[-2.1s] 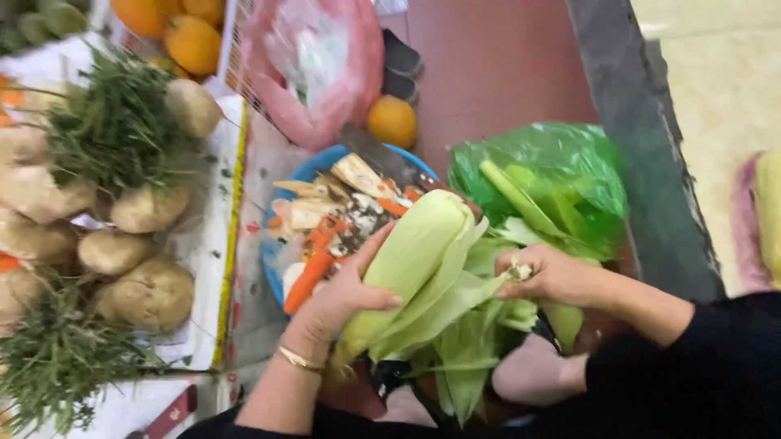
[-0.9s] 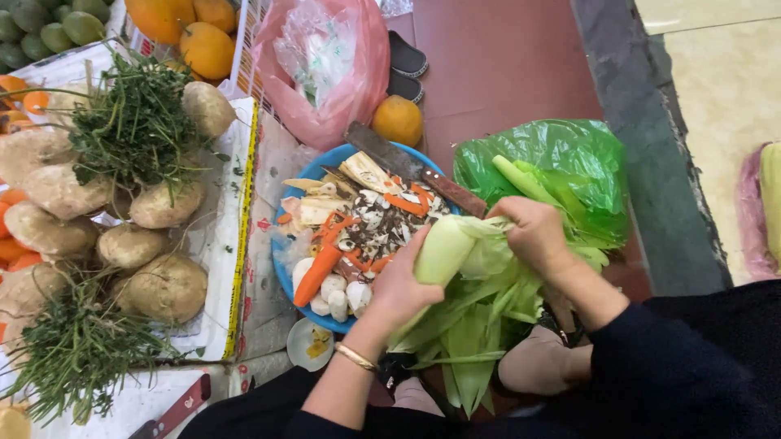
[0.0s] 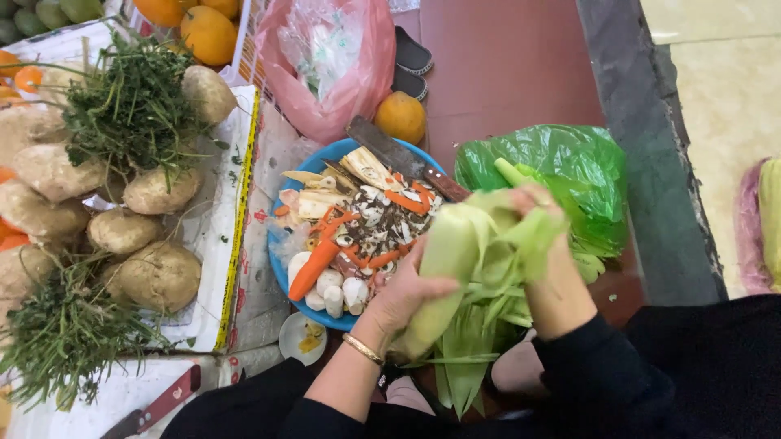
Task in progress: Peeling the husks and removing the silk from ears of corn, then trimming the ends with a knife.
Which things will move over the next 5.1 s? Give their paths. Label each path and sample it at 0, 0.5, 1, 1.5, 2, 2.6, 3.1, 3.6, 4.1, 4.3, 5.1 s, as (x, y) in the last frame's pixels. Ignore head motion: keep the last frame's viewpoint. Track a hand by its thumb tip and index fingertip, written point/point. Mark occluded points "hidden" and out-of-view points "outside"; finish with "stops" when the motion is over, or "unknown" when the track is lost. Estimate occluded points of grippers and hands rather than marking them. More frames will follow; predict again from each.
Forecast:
pale green ear of corn: (441, 274) (423, 263) (420, 270) (444, 287) (443, 298) (405, 254) (406, 253) (403, 248) (395, 245) (396, 246) (423, 278)
left hand: (464, 296)/(452, 235) (445, 255)/(419, 222) (447, 279)/(430, 234) (452, 287)/(462, 247) (429, 292)/(464, 281) (405, 226)/(389, 221) (402, 224)/(392, 219) (405, 221)/(379, 213) (406, 222)/(370, 212) (407, 223)/(372, 214) (422, 245)/(429, 230)
right hand: (546, 209)/(536, 209) (477, 231)/(508, 171) (481, 241)/(459, 203) (489, 207)/(495, 194) (573, 161)/(571, 161) (428, 283)/(432, 247) (438, 274)/(434, 248) (442, 276)/(433, 252) (436, 278)/(434, 273) (442, 273)/(440, 270) (527, 173)/(535, 187)

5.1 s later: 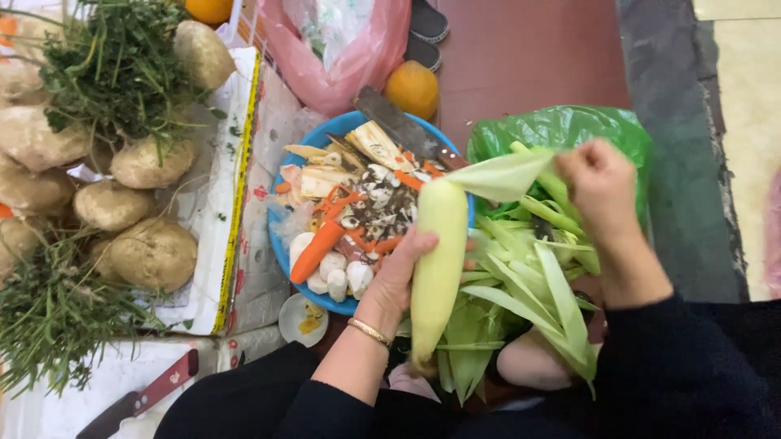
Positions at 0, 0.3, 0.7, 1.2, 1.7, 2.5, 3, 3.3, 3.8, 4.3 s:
pale green ear of corn: (438, 266) (447, 276) (447, 278) (458, 284) (436, 268) (412, 235) (423, 255) (425, 254) (450, 277) (455, 269)
left hand: (439, 232)/(445, 214) (441, 232)/(461, 242) (457, 244)/(451, 228) (472, 270)/(466, 227) (430, 238)/(457, 227) (404, 200)/(396, 194) (401, 214)/(413, 210) (399, 212)/(422, 207) (451, 257)/(472, 229) (480, 289)/(474, 219)
right hand: (557, 157)/(564, 173) (566, 172)/(560, 144) (469, 228)/(473, 229) (523, 160)/(523, 179) (577, 142)/(586, 157) (445, 275)/(443, 244) (477, 237)/(467, 230) (474, 238)/(470, 198) (561, 159)/(571, 145) (554, 204)/(474, 172)

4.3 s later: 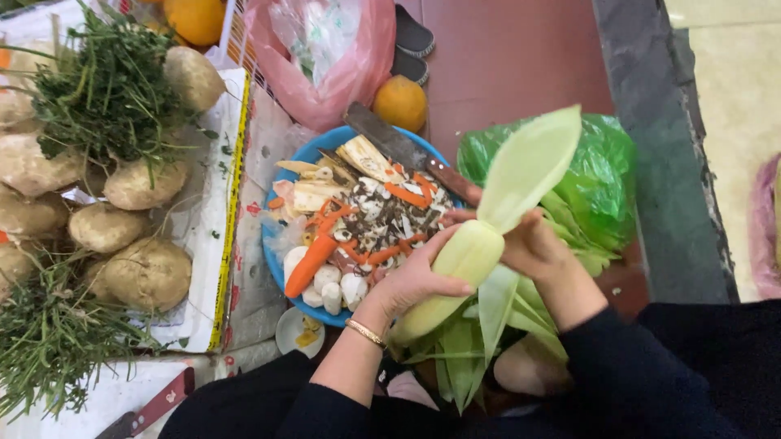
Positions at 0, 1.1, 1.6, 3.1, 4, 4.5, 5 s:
pale green ear of corn: (451, 274) (433, 251) (417, 220) (427, 206) (372, 223) (382, 216) (383, 221)
narrow knife with brown wooden handle: hidden hidden hidden (532, 252) (531, 256) (531, 261) (493, 222)
left hand: (476, 293)/(469, 224) (454, 238)/(435, 211) (409, 188)/(402, 181) (365, 195)/(397, 194) (388, 204)/(354, 196) (331, 220)/(356, 209) (336, 223)/(361, 213)
right hand: (545, 207)/(467, 179) (554, 197)/(545, 160) (536, 290)/(543, 281) (527, 245)/(509, 186) (529, 200)/(527, 212) (553, 257)/(509, 211) (483, 217)/(487, 179)

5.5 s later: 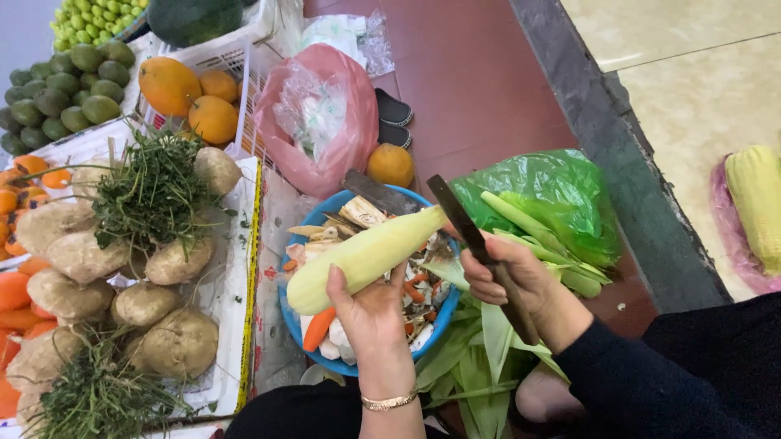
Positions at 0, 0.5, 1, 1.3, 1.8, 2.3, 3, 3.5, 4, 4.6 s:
pale green ear of corn: (364, 259) (359, 263) (350, 261) (366, 265) (419, 253) (467, 243) outside outside outside hidden
narrow knife with brown wooden handle: (482, 256) (467, 254) (509, 316) (494, 331) stops
left hand: (338, 270)/(350, 244) (355, 272)/(342, 243) (312, 276)/(324, 258) (324, 275)/(330, 257) (393, 274)/(392, 219) (449, 281)/(450, 237) (469, 263)/(470, 224) (417, 268)/(412, 243) (502, 263)/(488, 244) (508, 271)/(500, 252)
right hand: (489, 242)/(450, 229) (451, 242)/(447, 208) (494, 318)/(500, 274) (546, 261)/(544, 253) (471, 325)/(450, 231) (509, 311)/(494, 217) outside outside outside/(780, 189) (552, 220)/(542, 191)

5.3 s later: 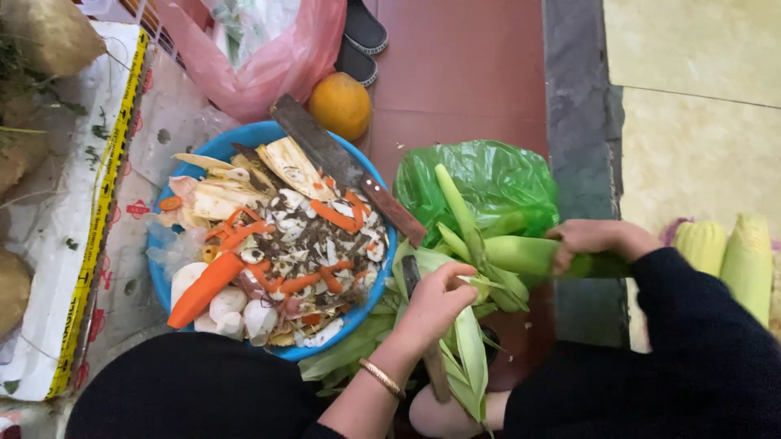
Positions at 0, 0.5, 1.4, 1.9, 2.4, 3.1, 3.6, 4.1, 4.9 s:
ear of corn with dark green husk: (543, 257) (397, 246) (450, 348) (450, 354) (455, 349) (475, 320) (473, 328) (455, 302) (453, 307)
narrow knife with brown wooden handle: (427, 341) (427, 341) (569, 397) (519, 334) (507, 335) (501, 315) (493, 320) (479, 292) (494, 330)
left hand: (474, 296)/(474, 274) (421, 226)/(381, 183) (466, 343)/(458, 254) (467, 360)/(467, 269) (462, 365)/(468, 285) (472, 351)/(453, 258) (468, 361)/(460, 281) (442, 329)/(436, 252) (446, 332)/(441, 262)
right hand: (553, 274)/(543, 255) (469, 264)/(461, 223) (539, 359)/(534, 269) (516, 355)/(506, 268) (501, 352)/(493, 272) (490, 328)/(496, 249) (487, 348)/(482, 260) (473, 298)/(474, 272) (483, 292)/(479, 270)

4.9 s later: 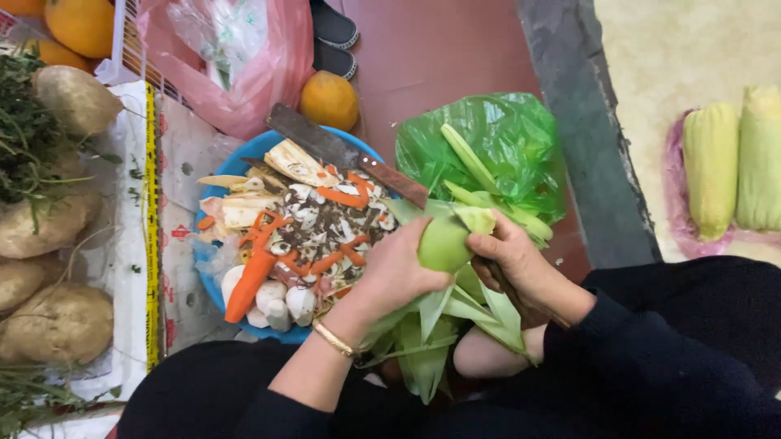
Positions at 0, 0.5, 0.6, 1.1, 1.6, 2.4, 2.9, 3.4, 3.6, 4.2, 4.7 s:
ear of corn with dark green husk: (439, 249) (438, 243) (440, 244) (438, 260) (434, 263) (443, 258) (447, 250) (342, 234) (373, 239) (435, 276) (447, 286)
narrow knife with brown wooden handle: (491, 266) (482, 257) (494, 260) (508, 258) (497, 262) (514, 265) (532, 247) (566, 290) (550, 257) (489, 212) (505, 216)
left hand: (450, 279)/(435, 219) (439, 268)/(425, 212) (449, 276)/(432, 212) (462, 290)/(448, 222) (455, 291)/(443, 224) (444, 297)/(451, 222) (468, 273)/(435, 215) (295, 249)/(291, 215) (329, 235)/(337, 208) (417, 270)/(420, 225) (415, 259)/(433, 227)
right hand: (473, 235)/(468, 217) (469, 225)/(463, 210) (471, 232)/(468, 212) (502, 274)/(487, 232) (484, 261)/(470, 212) (528, 241)/(518, 278) (543, 221)/(535, 243) (537, 252)/(542, 242) (536, 245)/(541, 217) (462, 241)/(460, 167) (480, 228)/(474, 159)

